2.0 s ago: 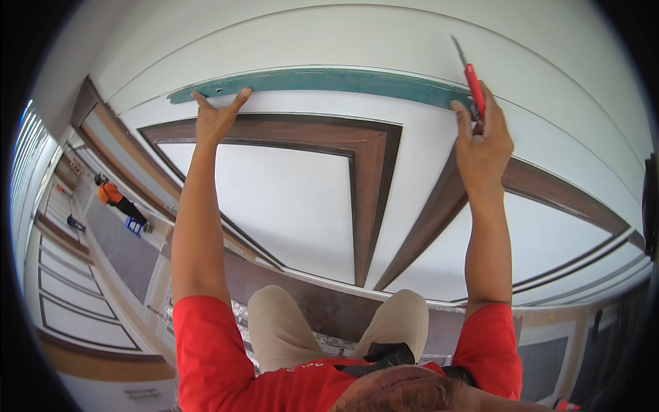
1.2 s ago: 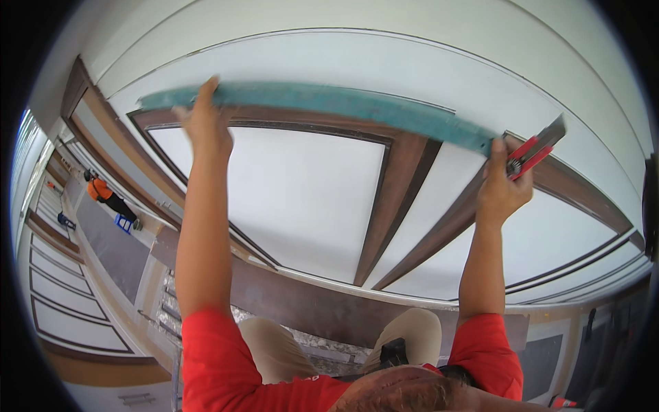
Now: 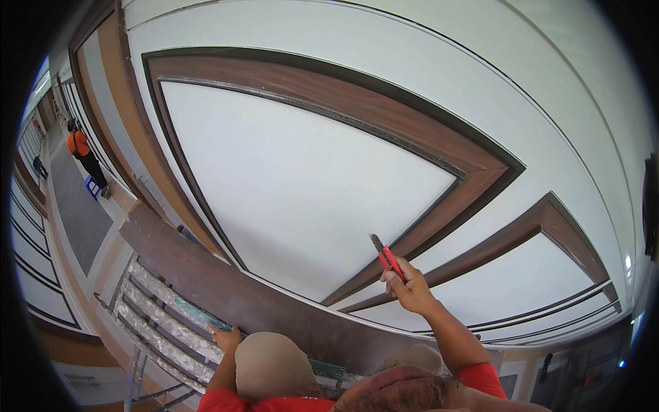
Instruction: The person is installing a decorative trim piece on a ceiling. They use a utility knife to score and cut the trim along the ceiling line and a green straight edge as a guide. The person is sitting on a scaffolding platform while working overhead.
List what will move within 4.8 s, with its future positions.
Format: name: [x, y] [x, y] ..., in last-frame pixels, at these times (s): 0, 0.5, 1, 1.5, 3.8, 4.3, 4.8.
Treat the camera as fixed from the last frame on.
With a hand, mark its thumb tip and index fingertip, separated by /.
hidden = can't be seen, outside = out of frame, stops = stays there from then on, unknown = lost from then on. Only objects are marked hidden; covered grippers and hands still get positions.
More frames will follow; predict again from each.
red utility knife: [389, 262] [404, 127] hidden hidden outside [424, 21] [446, 32]
left hand: [234, 329]/[205, 323] [215, 256]/[182, 247] [213, 135]/[218, 122] [114, 186]/[121, 166] unknown
right hand: [387, 274]/[382, 260] [412, 155]/[413, 122] [261, 3]/outside outside [364, 8]/outside [443, 43]/[448, 16] [475, 58]/[472, 33]

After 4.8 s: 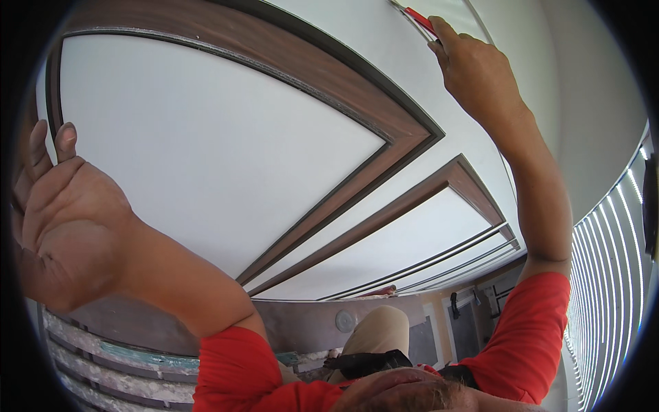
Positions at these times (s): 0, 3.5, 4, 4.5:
red utility knife: [421, 22] hidden hidden [485, 293]

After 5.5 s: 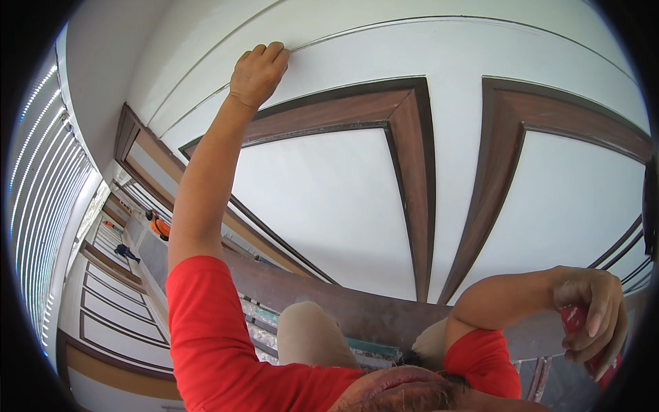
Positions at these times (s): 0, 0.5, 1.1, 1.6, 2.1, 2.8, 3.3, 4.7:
red utility knife: [585, 335] [590, 330] [608, 327] [611, 233] [395, 115] [216, 94] hidden [218, 93]
thin white trim offcut: [299, 48] [305, 51] [279, 38] [371, 230] [240, 281] stops
left hand: [279, 61]/[285, 54] [281, 74]/[287, 63] [243, 60]/[244, 49] [347, 227]/[349, 226] [376, 302]/[380, 283] [215, 213]/[208, 183] [170, 209]/[174, 203] [172, 206]/[168, 202]
right hand: [595, 366]/[588, 367] [594, 364]/[591, 360] [587, 353]/[594, 336] [600, 271]/[603, 218] [389, 138]/[399, 112] [219, 101]/[225, 91] [205, 103]/[206, 90] [220, 95]/[219, 83]

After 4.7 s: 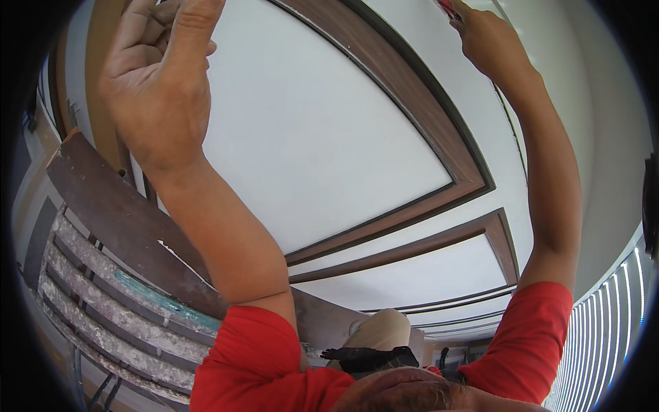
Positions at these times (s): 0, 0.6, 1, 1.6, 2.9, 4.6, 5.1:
red utility knife: [447, 7] [474, 43] [492, 75] [447, 10] [467, 32] [482, 56] [484, 61]
left hand: outside [219, 2]/[218, 16] outside outside outside/[203, 50] [268, 6]/[249, 49] [233, 7]/[238, 25]
right hand: [459, 23]/[462, 11] [489, 64]/[483, 41] [505, 96]/[506, 78] [456, 26]/[460, 11] [483, 55]/[486, 47] [486, 64]/[491, 55] [493, 83]/[495, 67]

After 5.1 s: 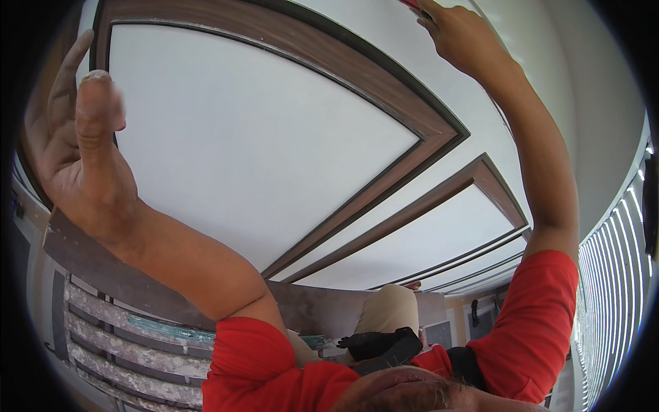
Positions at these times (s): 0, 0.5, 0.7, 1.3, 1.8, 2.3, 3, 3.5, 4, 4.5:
red utility knife: [413, 5] [436, 27] [446, 33] [468, 35] [443, 190] [439, 207] [433, 205] [440, 199] [444, 197] [453, 202]
thin white trim offcut: hidden hidden hidden hidden [412, 8] [408, 10] [435, 31] [457, 106] [491, 126] [457, 74]
left hand: [94, 88]/[119, 86] [92, 91]/[117, 89] [103, 87]/[115, 121] [201, 35]/[151, 3] [381, 20]/outside [381, 3]/outside [414, 32]/[422, 24] [410, 130]/[434, 127] [451, 167]/[463, 146] [465, 77]/[444, 77]
right hand: [429, 25]/[429, 8] [452, 46]/[451, 27] [463, 52]/[461, 31] [477, 63]/[478, 34] [445, 205]/[446, 186] [440, 219]/[439, 203] [435, 218]/[436, 199] [445, 213]/[437, 196] [449, 209]/[439, 194] [458, 215]/[449, 199]

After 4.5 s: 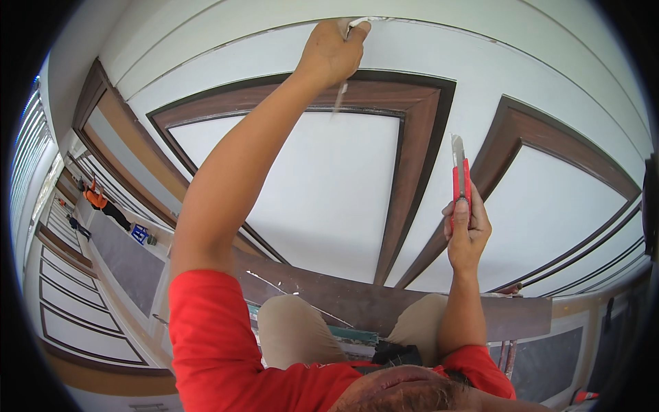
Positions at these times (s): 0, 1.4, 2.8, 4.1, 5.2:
red utility knife: [461, 182] [323, 55] [282, 53] [254, 37] hidden
left hand: [371, 32]/[360, 48] [329, 179]/[316, 145] [267, 164]/[252, 119] [213, 163]/[200, 132] [215, 161]/[201, 128]
right hand: [463, 199]/[464, 179] [329, 48]/[323, 53] [272, 42]/[278, 44] [252, 39]/[250, 27] [252, 37]/[254, 26]

